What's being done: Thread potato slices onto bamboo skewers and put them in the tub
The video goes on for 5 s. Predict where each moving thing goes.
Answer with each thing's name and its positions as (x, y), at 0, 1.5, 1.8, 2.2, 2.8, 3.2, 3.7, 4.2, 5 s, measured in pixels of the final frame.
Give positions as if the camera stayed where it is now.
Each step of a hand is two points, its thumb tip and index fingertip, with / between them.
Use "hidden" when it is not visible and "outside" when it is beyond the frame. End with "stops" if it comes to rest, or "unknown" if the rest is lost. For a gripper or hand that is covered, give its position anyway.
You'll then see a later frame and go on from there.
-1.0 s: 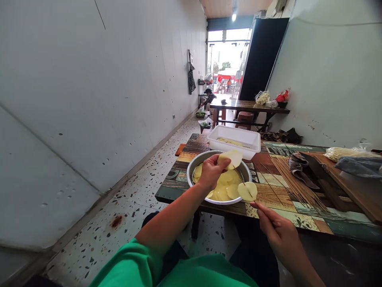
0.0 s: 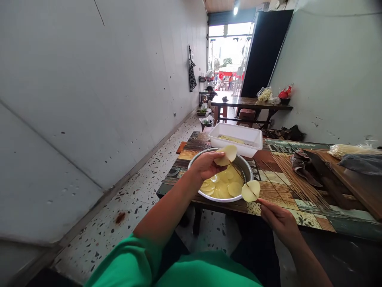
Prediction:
bamboo skewer: (242, 179) (243, 183) (243, 180) (245, 182) (243, 182) (242, 179) (239, 175) (239, 179) (257, 172)
small round potato slice: (251, 191) (250, 194) (249, 191) (253, 193) (249, 192) (246, 184) (242, 181) (242, 184) (260, 179)
large oval potato slice: (227, 155) (228, 157) (230, 158) (231, 161) (233, 161) (239, 167) (236, 163) (235, 168) (253, 162)
left hand: (225, 154)/(225, 151) (231, 158)/(229, 158) (234, 160)/(229, 161) (233, 161)/(228, 162) (232, 165)/(230, 172) (238, 166)/(234, 172) (235, 163)/(232, 166) (236, 163)/(233, 169) (228, 180)/(228, 173)
right hand: (259, 207)/(253, 200) (258, 210)/(248, 209) (260, 210)/(253, 202) (269, 213)/(258, 205) (260, 209)/(251, 204) (257, 202)/(249, 196) (251, 199)/(237, 201) (250, 202)/(240, 202) (263, 197)/(255, 196)

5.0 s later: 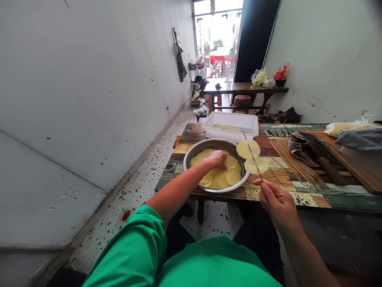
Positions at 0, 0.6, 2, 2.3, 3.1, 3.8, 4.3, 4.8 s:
bamboo skewer: (254, 159) (252, 159) (234, 157) (236, 153) (237, 168) (238, 160) (243, 163) (242, 164)
small round potato slice: (257, 165) (255, 166) (238, 160) (242, 164) (241, 174) (243, 170) (248, 174) (248, 175)
large oval potato slice: (248, 149) (246, 151) (227, 147) (230, 144) (228, 149) (233, 152) (239, 157) (239, 158)
left hand: (226, 170)/(225, 162) (210, 163)/(210, 155) (236, 156)/(240, 159) (243, 157)/(244, 163) (230, 141)/(233, 147) (229, 135)/(242, 149) (214, 169)/(216, 156) (216, 163)/(215, 150)
right hand: (260, 183)/(253, 182) (259, 183)/(252, 183) (241, 178)/(237, 185) (242, 175)/(237, 180) (246, 184)/(243, 192) (249, 182)/(245, 189) (254, 184)/(248, 190) (251, 185)/(249, 190)

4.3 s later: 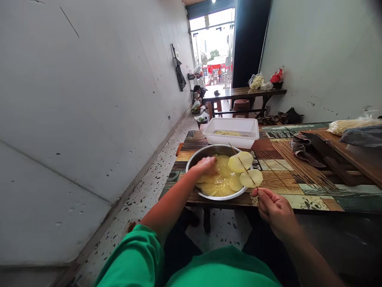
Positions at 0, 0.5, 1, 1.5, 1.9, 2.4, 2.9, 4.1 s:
bamboo skewer: (245, 168) (244, 169) (233, 175) stops
small round potato slice: (251, 179) (251, 180) (241, 185) (240, 185) (240, 185) (240, 185) (240, 184) (239, 183)
large oval potato slice: (241, 162) (241, 163) (231, 171) (230, 170) (230, 171) (230, 171) (229, 170) (229, 168)
left hand: (217, 175)/(218, 162) (218, 168)/(218, 155) (217, 148)/(209, 148) (218, 149)/(210, 148) stops
right hand: (257, 189)/(253, 196) (255, 190)/(253, 196) (247, 196)/(245, 201) (245, 194)/(244, 200) (250, 195)/(245, 199) (250, 196)/(246, 200) (249, 196)/(245, 200) (243, 192)/(245, 198)

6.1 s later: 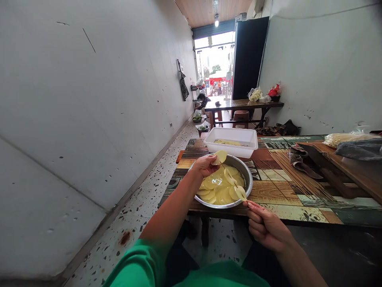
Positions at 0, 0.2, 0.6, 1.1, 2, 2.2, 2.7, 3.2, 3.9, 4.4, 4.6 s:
bamboo skewer: (233, 182) (234, 180) (234, 180) (235, 178) (235, 177) (236, 179) (240, 176) (241, 173) (238, 177) stops
small round potato slice: (240, 193) (242, 191) (240, 191) (242, 189) (244, 190) (244, 191) (247, 188) (248, 185) (244, 188) stops
large oval potato slice: (230, 177) (231, 176) (230, 176) (231, 173) (232, 173) (233, 175) (236, 172) (238, 168) (235, 172) stops
thin potato slice: (219, 157) (219, 157) (220, 156) (221, 155) (223, 158) (226, 158) (228, 155) (232, 151) (230, 155) (229, 155) (227, 156)
left hand: (218, 157)/(218, 154) (218, 156)/(217, 154) (220, 155)/(218, 154) (220, 154)/(218, 156) (220, 155)/(220, 156) (221, 155)/(222, 157) (223, 154)/(223, 157) (228, 153)/(225, 151) (225, 154)/(222, 157) (229, 153)/(221, 156) (236, 159)/(221, 153)
right hand: (248, 205)/(244, 207) (246, 202)/(244, 203) (246, 201)/(242, 204) (246, 198)/(241, 200) (250, 203)/(247, 199) (251, 202)/(245, 204) (254, 200)/(249, 195) (254, 198)/(248, 194) (250, 198)/(240, 201) (254, 203)/(248, 196) (254, 204)/(248, 197)

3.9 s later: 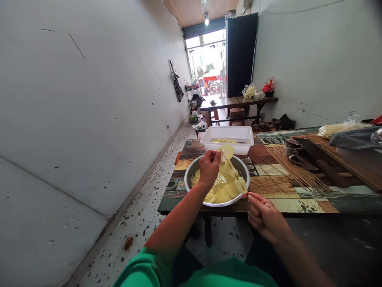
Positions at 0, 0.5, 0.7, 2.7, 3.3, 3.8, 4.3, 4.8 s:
bamboo skewer: hidden hidden hidden (279, 162) (281, 164) (270, 183) (235, 184) (230, 181)
left hand: (221, 152)/(218, 156) (224, 152)/(217, 154) (231, 157)/(216, 151) (218, 186)/(220, 182) (216, 178)/(218, 174) (212, 177)/(219, 166) (217, 156)/(213, 157) (217, 155)/(213, 156)
right hand: (247, 195)/(238, 198) (252, 199)/(245, 192) (252, 199)/(245, 193) (260, 144)/(262, 145) (275, 160)/(279, 162) (265, 175)/(265, 172) (239, 195)/(237, 191) (236, 192)/(233, 190)

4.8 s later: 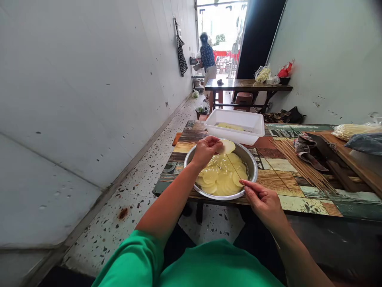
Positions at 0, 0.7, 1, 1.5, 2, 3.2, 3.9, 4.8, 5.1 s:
bamboo skewer: (237, 173) (235, 173) (236, 174) (235, 174) (238, 175) (243, 176) (247, 174) stops
pale oval potato slice: (226, 147) (225, 146) (224, 146) (228, 146) (230, 149) (234, 151) (238, 150) stops
left hand: (226, 143)/(219, 142) (224, 144)/(218, 144) (222, 144)/(218, 143) (224, 144)/(221, 144) (226, 146)/(222, 146) (231, 147)/(225, 148) (243, 152)/(233, 151) stops
right hand: (244, 187)/(238, 183) (241, 184)/(235, 183) (240, 181)/(234, 184) (239, 184)/(234, 185) (242, 184)/(237, 184) (252, 190)/(245, 192) (253, 191)/(248, 188) (261, 191)/(253, 186) (256, 189)/(249, 190)

